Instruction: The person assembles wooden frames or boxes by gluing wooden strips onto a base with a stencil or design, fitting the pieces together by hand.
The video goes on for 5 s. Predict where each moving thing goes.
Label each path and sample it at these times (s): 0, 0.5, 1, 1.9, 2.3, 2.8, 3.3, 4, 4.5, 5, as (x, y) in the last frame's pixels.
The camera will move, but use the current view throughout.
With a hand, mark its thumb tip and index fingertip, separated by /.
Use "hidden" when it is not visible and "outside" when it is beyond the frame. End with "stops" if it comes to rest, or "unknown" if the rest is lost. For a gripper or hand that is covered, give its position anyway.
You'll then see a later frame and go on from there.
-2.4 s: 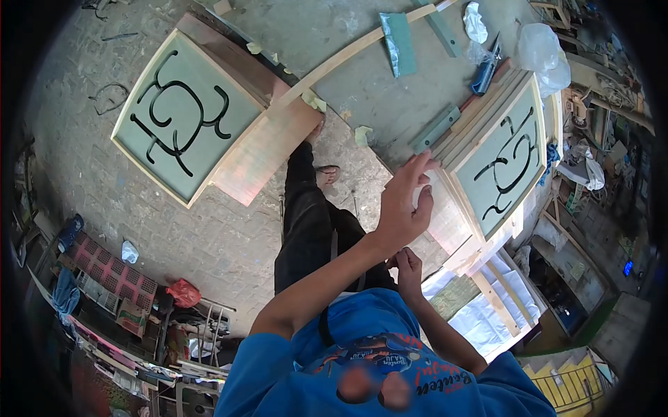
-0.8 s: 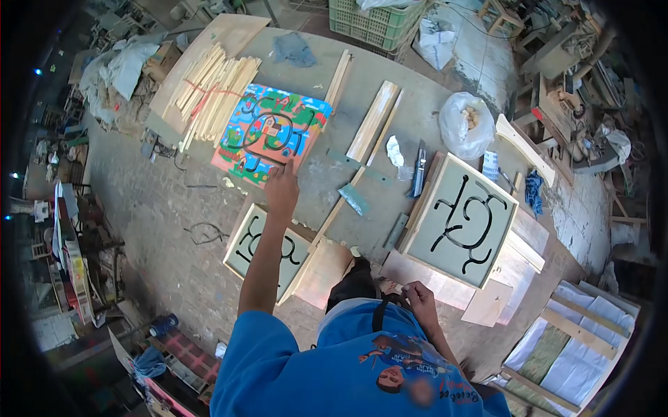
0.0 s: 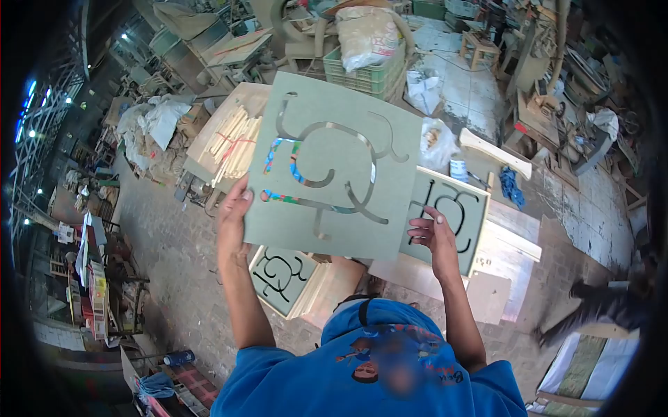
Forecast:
maze-cut panel with green back and colorful front: (334, 169) (426, 219) (483, 226) (444, 252) (437, 234) (447, 215) (445, 214) (443, 214) stops
left hand: (250, 192)/(255, 173) (363, 228)/(368, 208) (466, 194)/(470, 175) (378, 193)/(379, 193) (392, 219)/(390, 212) (409, 205)/(404, 195) (407, 212)/(400, 191) (406, 213)/(399, 193) (407, 215)/(399, 195) (386, 216)/(381, 203)
right hand: (437, 217)/(424, 209) (526, 261)/(535, 246) (581, 208)/(593, 183) (494, 275)/(495, 267) (479, 258)/(481, 253) (483, 238)/(490, 234) (478, 240)/(486, 236) (475, 238)/(483, 235) (474, 236)/(482, 235) (496, 250)/(491, 251)

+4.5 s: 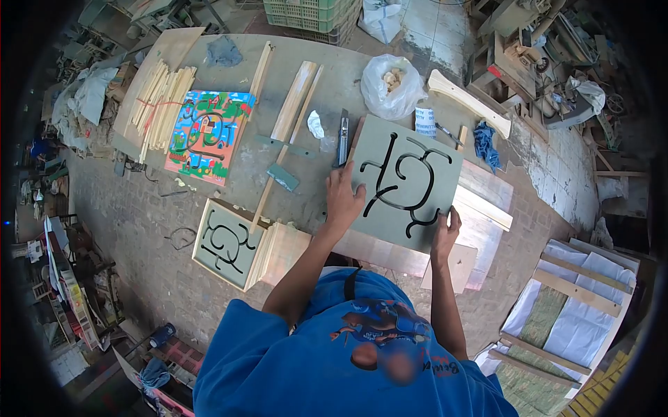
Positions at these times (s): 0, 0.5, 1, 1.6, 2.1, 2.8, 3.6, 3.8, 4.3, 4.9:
left hand: (360, 187)/(350, 162) (333, 188)/(327, 171) (323, 216)/(326, 202) (326, 223)/(330, 207) (327, 223)/(330, 207) (297, 232)/(295, 218) (294, 249)/(295, 243) (286, 219)/(288, 214) (278, 227)/(282, 225) (310, 268)/(310, 264)
right hand: (442, 212)/(451, 207) (466, 229)/(460, 225) (440, 253)/(441, 242) (438, 256)/(440, 244) (438, 256)/(440, 244) (452, 268)/(453, 266) (448, 265)/(449, 261) (469, 268)/(460, 259) (509, 248)/(509, 241) (508, 236)/(508, 229)

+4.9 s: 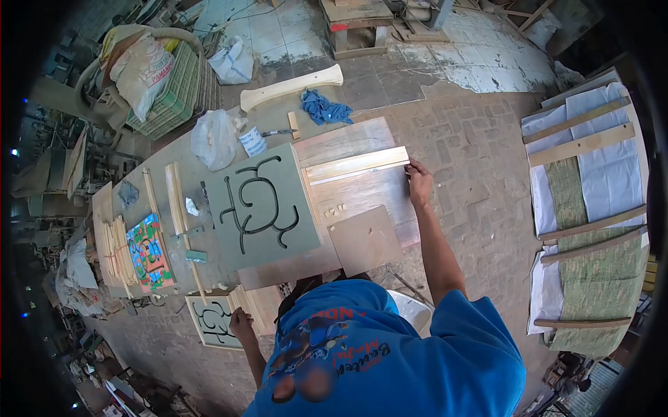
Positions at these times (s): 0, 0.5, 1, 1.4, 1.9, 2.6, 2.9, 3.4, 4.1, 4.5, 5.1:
left hand: (240, 311)/(242, 307) (245, 314)/(246, 310) (253, 317)/(255, 313) (256, 313)/(259, 310) (255, 312)/(257, 308) (258, 314)/(261, 311) (258, 313)/(262, 310) (258, 315)/(261, 311) (258, 311)/(261, 307) (258, 310)/(261, 306) (257, 315)/(260, 313)
right hand: (411, 167)/(406, 160) (414, 161)/(410, 157) (411, 157)/(407, 155) (411, 159)/(407, 154) (411, 155)/(408, 152) (410, 156)/(406, 152) (410, 154)/(406, 158) (410, 155)/(407, 154) (410, 156)/(406, 157) (410, 156)/(406, 153) (413, 163)/(407, 158)

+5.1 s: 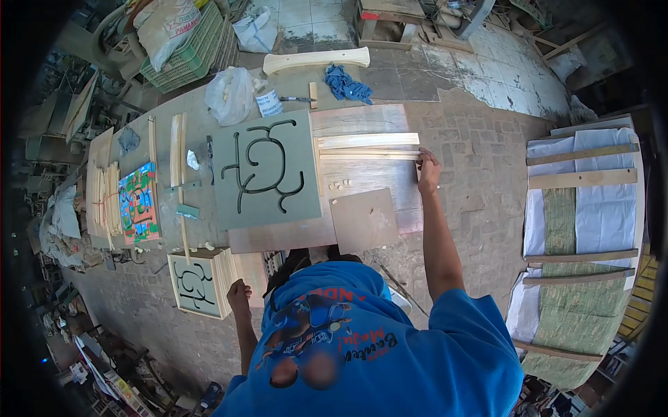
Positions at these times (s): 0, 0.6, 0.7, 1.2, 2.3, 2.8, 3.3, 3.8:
thin pale wooden strip: (369, 157) (370, 158) (371, 159) (349, 198) (248, 215) (250, 227) stops
left hand: (241, 281)/(244, 279) (238, 271)/(240, 267) (237, 269)/(239, 265) (273, 219)/(274, 203) (185, 238)/(179, 229) (213, 246)/(204, 234) (214, 242)/(211, 232) (215, 243)/(212, 232)
right hand: (424, 153)/(419, 148) (421, 159)/(423, 151) (425, 161)/(426, 153) (440, 176)/(438, 167) (294, 222)/(291, 217) (303, 222)/(300, 219) stops

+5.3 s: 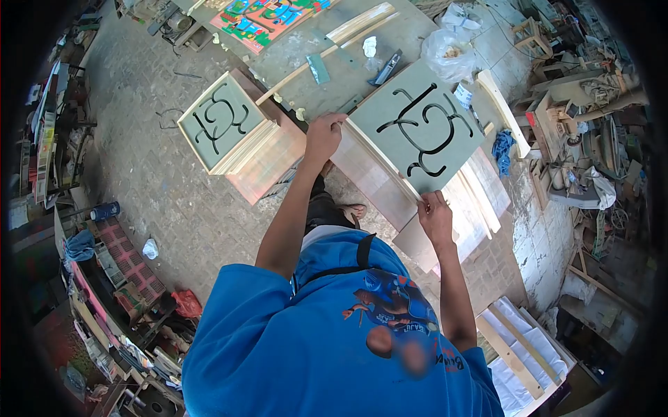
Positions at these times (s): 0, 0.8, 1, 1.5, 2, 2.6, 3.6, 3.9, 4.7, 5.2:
thin pale wooden strip: (475, 202) (475, 202) (475, 202) (475, 202) (475, 202) (475, 202) (475, 202) (475, 202) (475, 199) (474, 154)
left hand: (335, 123)/(345, 117) (338, 118)/(340, 111) (343, 118)/(342, 110) (346, 118)/(344, 111) (345, 117)/(343, 110) (346, 118)/(345, 116) (343, 117)/(341, 113) (307, 130)/(307, 129) (336, 149)/(337, 147) (474, 101)/(478, 102)
right hand: (422, 204)/(423, 200) (447, 203)/(441, 201) (438, 209)/(432, 211) (431, 211)/(427, 214) (431, 210)/(426, 213) (430, 209)/(426, 213) (439, 207)/(432, 216) (480, 219)/(481, 216) (480, 227)/(483, 222) (473, 197)/(477, 191)

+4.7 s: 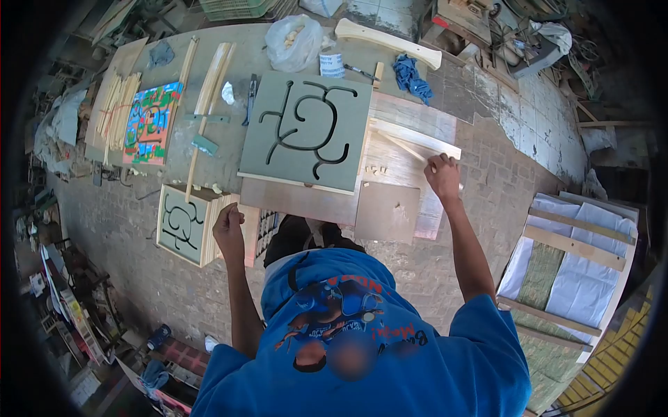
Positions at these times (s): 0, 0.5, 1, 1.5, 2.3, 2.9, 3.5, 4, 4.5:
thin pale wooden strip: (405, 147) (321, 133) (258, 106) (251, 92) (280, 96) (310, 69) (312, 75) stops
left hand: (234, 209)/(237, 204) (268, 96)/(280, 88) (202, 78)/(211, 73) (170, 79)/(177, 69) (214, 86)/(221, 78) (254, 65)/(256, 60) (255, 72)/(258, 66) stops
right hand: (430, 169)/(430, 163) (354, 169)/(354, 160) (307, 119)/(312, 106) (351, 109)/(338, 117) (356, 104)/(354, 99) (371, 75)/(374, 74) (371, 84)/(371, 85) (371, 84)/(371, 84) (375, 89)/(373, 86)

